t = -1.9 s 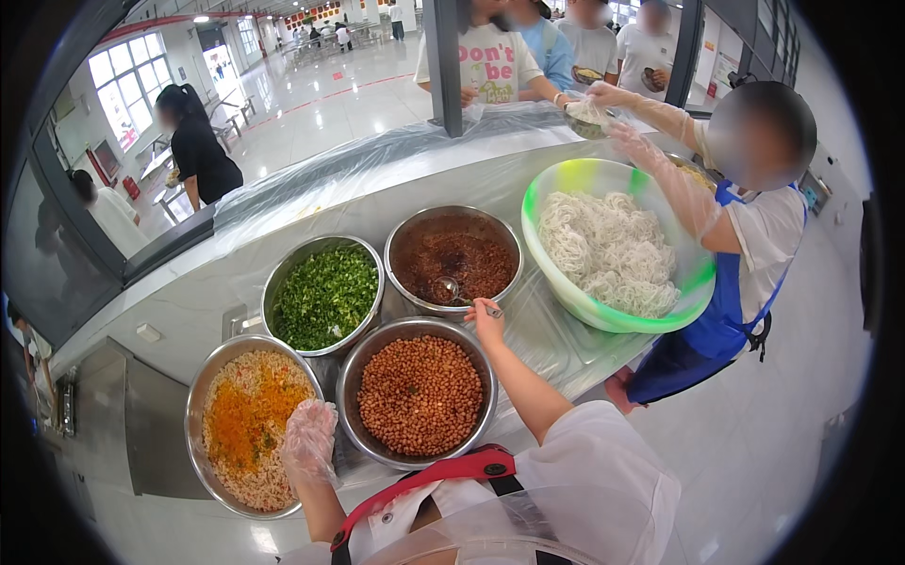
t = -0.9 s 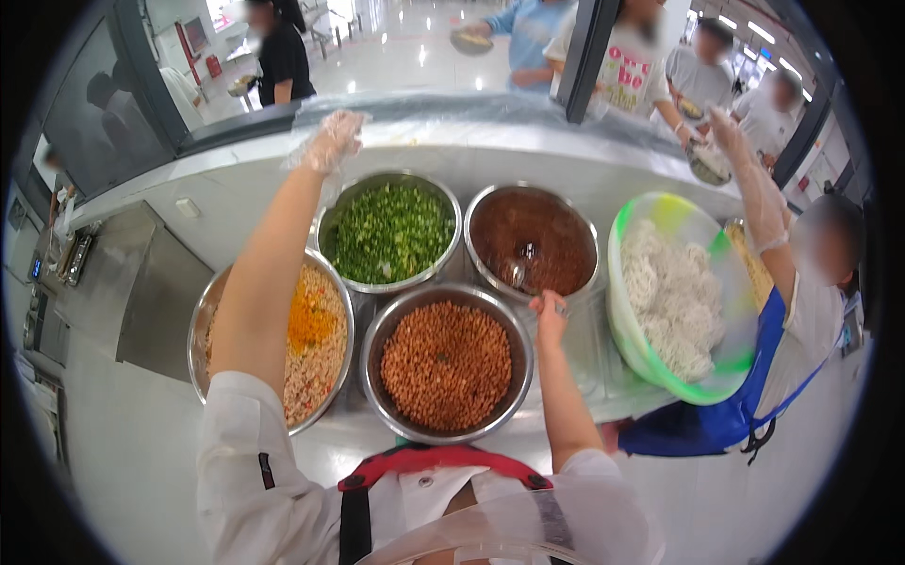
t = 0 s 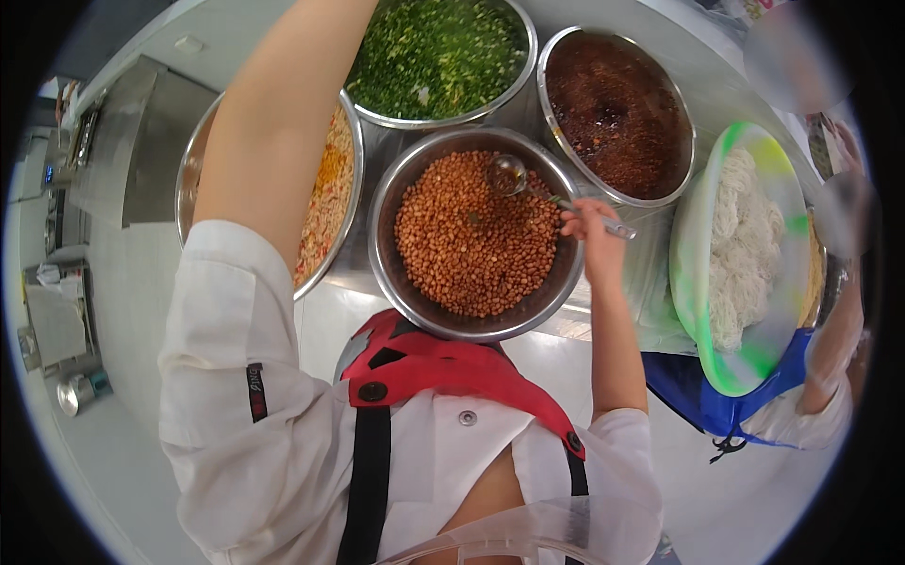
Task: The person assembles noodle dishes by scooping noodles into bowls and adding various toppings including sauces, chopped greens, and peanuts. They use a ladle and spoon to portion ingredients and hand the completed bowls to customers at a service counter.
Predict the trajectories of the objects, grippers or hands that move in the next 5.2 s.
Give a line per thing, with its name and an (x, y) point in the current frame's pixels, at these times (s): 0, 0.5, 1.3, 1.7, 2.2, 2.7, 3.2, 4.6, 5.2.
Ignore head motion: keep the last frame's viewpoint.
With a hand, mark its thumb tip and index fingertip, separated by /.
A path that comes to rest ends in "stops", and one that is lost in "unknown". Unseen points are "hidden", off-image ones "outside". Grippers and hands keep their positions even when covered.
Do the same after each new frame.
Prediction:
metal ladle: (537, 192) (476, 238) (400, 154) (355, 152) (442, 67) (441, 79) (295, 141) (200, 190) (521, 92)
steel bowl of yellow noodles: hidden hidden (291, 185) (313, 177) (286, 158) (270, 163) (260, 178) (204, 206) outside
left hand: outside outside (299, 222)/(304, 189) (312, 214)/(313, 176) (298, 207)/(296, 187) (284, 213)/(283, 202) (273, 210)/(270, 187) (222, 236)/(219, 212) outside
right hand: (587, 206)/(576, 203) (493, 262)/(492, 257) (473, 248)/(468, 227) (419, 246)/(387, 235) (463, 68)/(460, 66) (454, 67)/(456, 77) (368, 186)/(342, 189) (243, 219)/(219, 218) (589, 115)/(571, 112)

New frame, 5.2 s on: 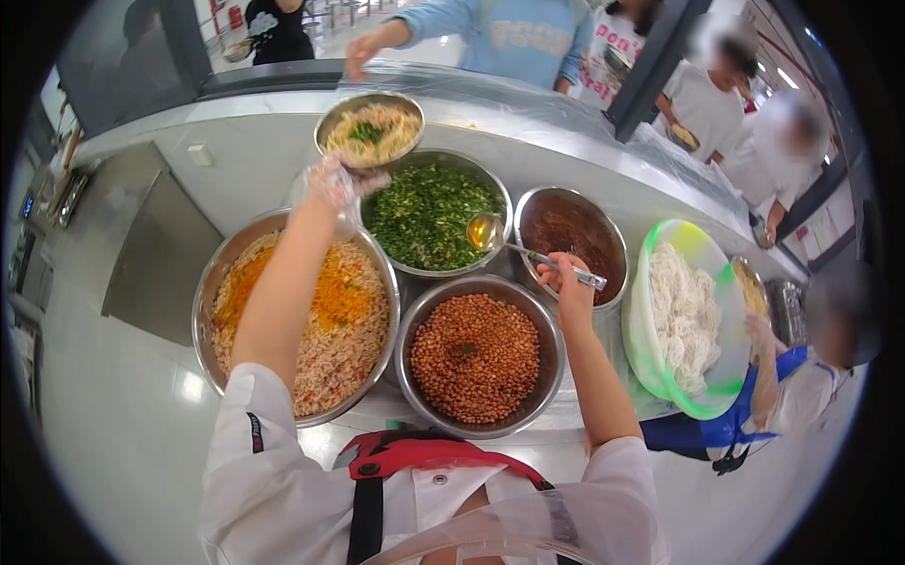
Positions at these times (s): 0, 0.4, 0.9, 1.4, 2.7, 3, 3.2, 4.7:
metal ladle: (520, 250) (576, 256) (554, 247) (547, 267) (478, 366) (506, 344) (516, 301) (442, 218)
steel bowl of yellow noodles: (371, 133) (352, 75) (315, 37) stops
steel bowl of white noodles: (617, 64) hidden hidden hidden hidden (405, 246) (382, 284) (341, 278)
left hand: (353, 155)/(368, 146) (370, 68)/(384, 69) (443, 92)/(428, 104) (491, 103)/(474, 113) (435, 124)/(436, 122) (347, 281)/(350, 264) (354, 321)/(354, 302) (332, 327)/(328, 310)
right hand: (563, 258)/(551, 258) (608, 267)/(599, 266) (554, 265)/(553, 262) (555, 276)/(553, 273) (497, 383)/(494, 379) (541, 345)/(533, 346) (565, 314)/(552, 313) (465, 213)/(458, 215)

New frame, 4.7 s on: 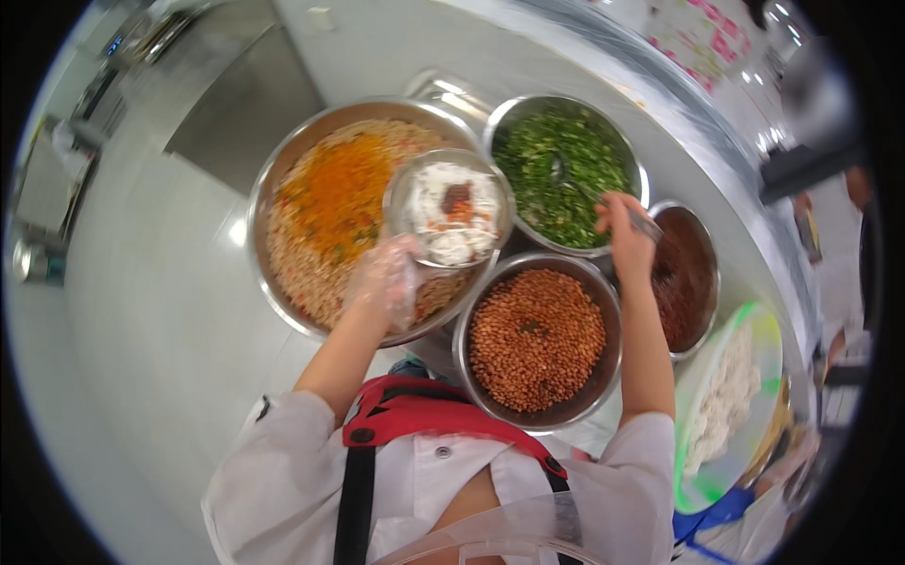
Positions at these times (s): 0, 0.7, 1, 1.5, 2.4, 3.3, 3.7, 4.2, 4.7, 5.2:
metal ladle: (585, 189) (417, 153) (424, 166) (416, 211) (684, 298) (708, 287) (685, 270) (691, 264) (678, 274) (676, 290)
steel bowl of white noodles: (450, 209) (281, 245) (263, 250) (302, 213) (726, 47) (797, 136) stops
steel bowl of yellow noodles: (822, 285) (822, 285) (822, 285) (822, 285) (822, 285) hidden hidden hidden hidden (703, 106)
left hand: (413, 254)/(414, 231) (302, 284)/(297, 247) (292, 283)/(288, 250) (351, 236)/(351, 197) (612, 24)/(615, 20) (620, 43)/(614, 51) (610, 64)/(609, 72) (645, 105)/(641, 113) (666, 115)/(652, 120) (687, 102)/(671, 95)
right hand: (612, 198)/(603, 196) (439, 174)/(435, 167) (455, 148)/(450, 154) (452, 257)/(431, 239) (701, 323)/(697, 319) (698, 306)/(701, 301) (670, 277)/(673, 274) (672, 282)/(675, 278) (666, 304)/(666, 295) (666, 319)/(667, 310)

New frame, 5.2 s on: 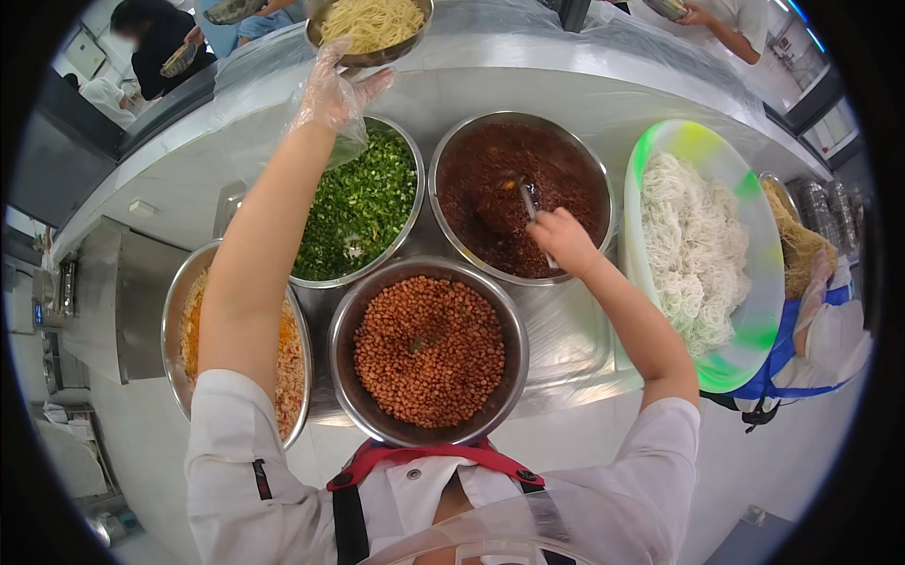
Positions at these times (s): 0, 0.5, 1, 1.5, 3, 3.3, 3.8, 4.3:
metal ladle: (527, 202) (524, 210) (531, 179) (492, 271) (303, 339) (294, 244) (353, 244) (313, 218)
steel bowl of yellow noodles: (369, 24) (327, 101) (278, 275) (233, 356) (281, 335) (258, 333) (221, 351) (221, 346)
left hand: (345, 43)/(349, 46) (308, 148)/(321, 116) (277, 312)/(289, 284) (253, 377)/(255, 346) (287, 369)/(282, 337) (276, 368)/(273, 348) (256, 387)/(251, 377) (248, 377)/(249, 374)
right hand: (540, 239)/(533, 230) (520, 215)/(519, 209) (569, 179)/(562, 180) (543, 267)/(533, 265) (362, 421)/(333, 413) (343, 299)/(329, 298) (361, 244)/(362, 240) (333, 200)/(335, 202)

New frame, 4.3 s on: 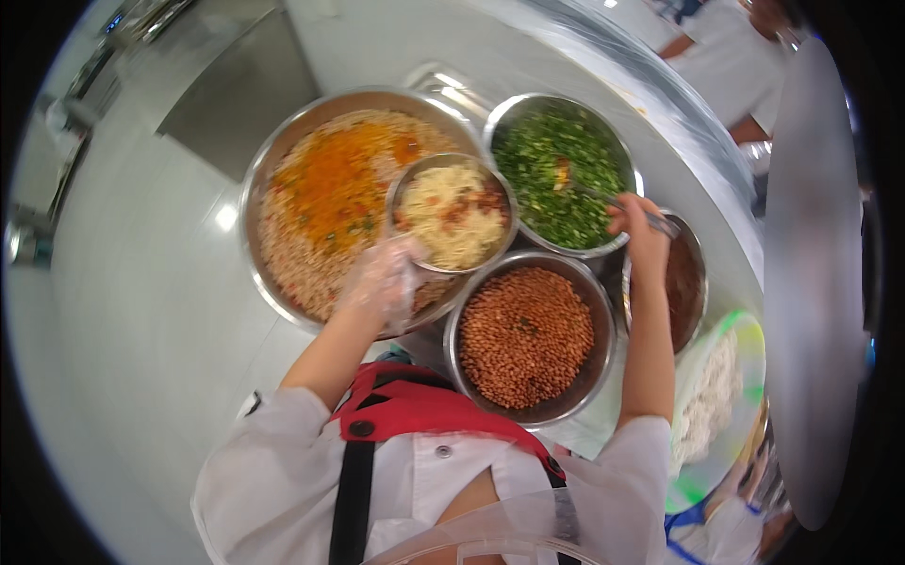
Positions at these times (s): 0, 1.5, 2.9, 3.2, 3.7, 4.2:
metal ladle: (591, 192) (397, 177) (649, 287) (647, 289) (658, 296) (616, 225)
steel bowl of yellow noodles: (451, 213) (353, 197) (640, 10) hidden hidden hidden
left hand: (407, 253)/(407, 251) (331, 243)/(329, 207) outside/(627, 3) (644, 45)/(623, 49) (700, 103)/(661, 98) (675, 122)/(670, 108)
right hand: (627, 202)/(616, 200) (440, 220)/(428, 207) (649, 297)/(649, 292) (660, 303)/(652, 299) (676, 315)/(669, 310) (639, 234)/(630, 233)

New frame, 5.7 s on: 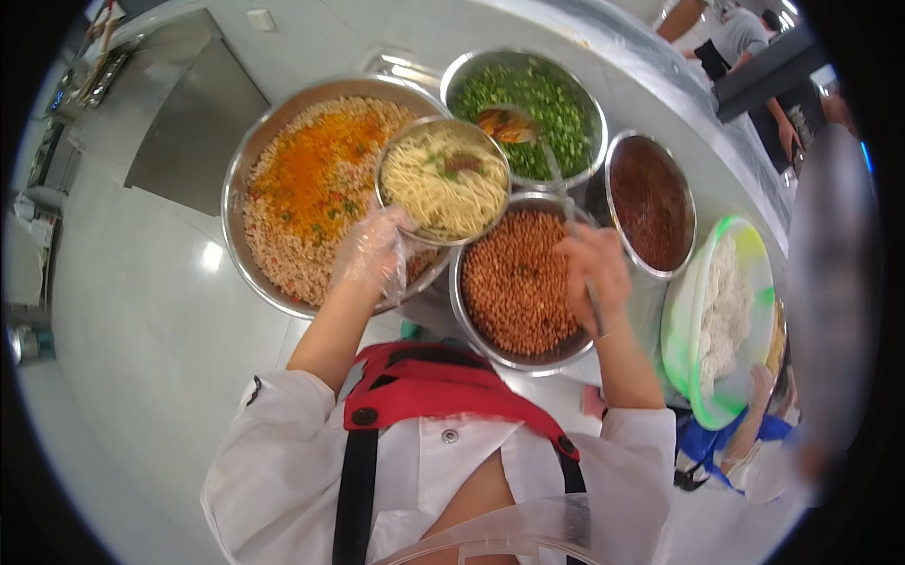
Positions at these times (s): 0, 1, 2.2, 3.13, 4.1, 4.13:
metal ladle: (554, 172) (564, 270) (392, 160) (622, 162) (657, 208) (655, 206)
steel bowl of yellow noodles: (443, 179) (414, 206) (269, 234) (475, 40) outside outside
left hand: (408, 220)/(406, 192) (379, 247)/(381, 230) (274, 284)/(257, 256) (441, 65)/(451, 62) outside outside
right hand: (569, 254)/(567, 240) (593, 286)/(586, 282) (420, 135)/(415, 143) (660, 202)/(648, 193) (662, 221)/(657, 219) (657, 215)/(653, 213)

